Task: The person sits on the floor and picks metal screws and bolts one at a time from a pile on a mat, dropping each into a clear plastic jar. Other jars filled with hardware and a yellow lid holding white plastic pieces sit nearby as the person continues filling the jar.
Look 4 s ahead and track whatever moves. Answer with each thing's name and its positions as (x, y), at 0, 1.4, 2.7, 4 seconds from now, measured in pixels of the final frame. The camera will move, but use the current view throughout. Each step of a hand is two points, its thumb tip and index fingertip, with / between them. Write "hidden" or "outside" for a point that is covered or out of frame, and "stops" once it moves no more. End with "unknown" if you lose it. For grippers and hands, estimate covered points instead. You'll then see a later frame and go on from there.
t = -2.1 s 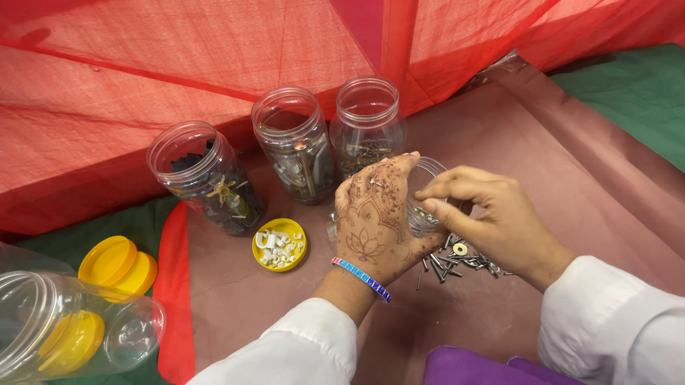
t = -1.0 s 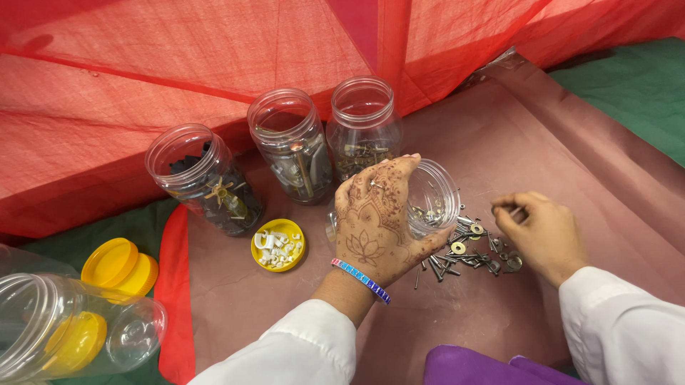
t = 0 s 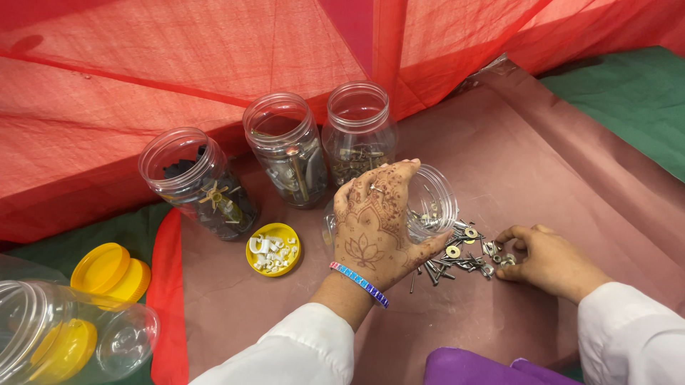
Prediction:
right hand: (503, 271)/(502, 242) (468, 197)/(470, 193) (496, 258)/(497, 245) (470, 189)/(467, 183)

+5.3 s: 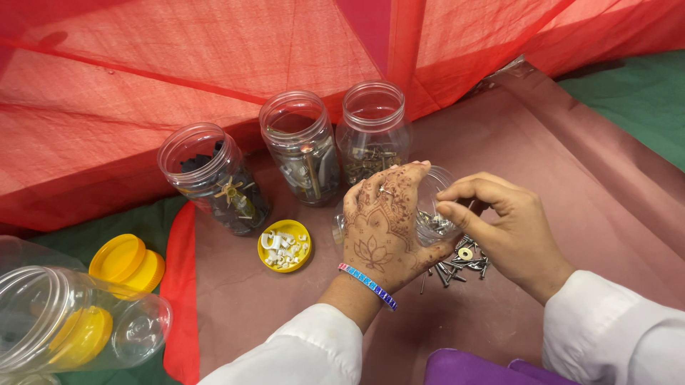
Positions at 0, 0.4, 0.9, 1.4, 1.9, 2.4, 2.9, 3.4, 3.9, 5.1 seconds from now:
right hand: (446, 206)/(445, 195) (477, 252)/(487, 224) (484, 246)/(486, 238) (492, 237)/(493, 234) (453, 210)/(455, 195) (482, 252)/(487, 235) (495, 241)/(494, 237) (479, 192)/(478, 182) (472, 239)/(476, 221) (491, 187)/(494, 173)

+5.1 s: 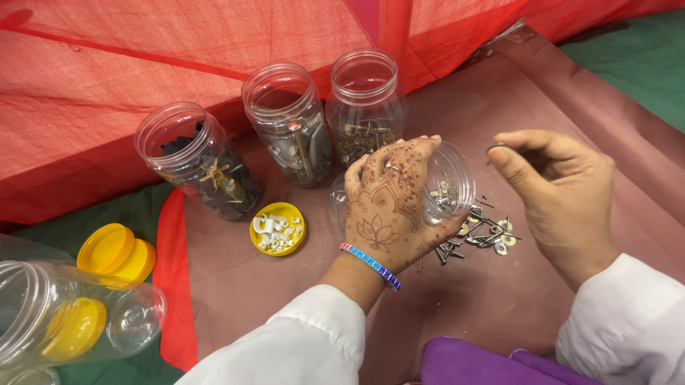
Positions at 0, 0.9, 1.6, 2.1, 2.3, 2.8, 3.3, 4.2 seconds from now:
right hand: (497, 161)/(499, 146) (477, 211)/(480, 204) (453, 174)/(454, 159) (506, 208)/(507, 201) (505, 224)/(509, 214) (501, 216)/(498, 211) (498, 217)/(497, 211) (439, 179)/(432, 168)

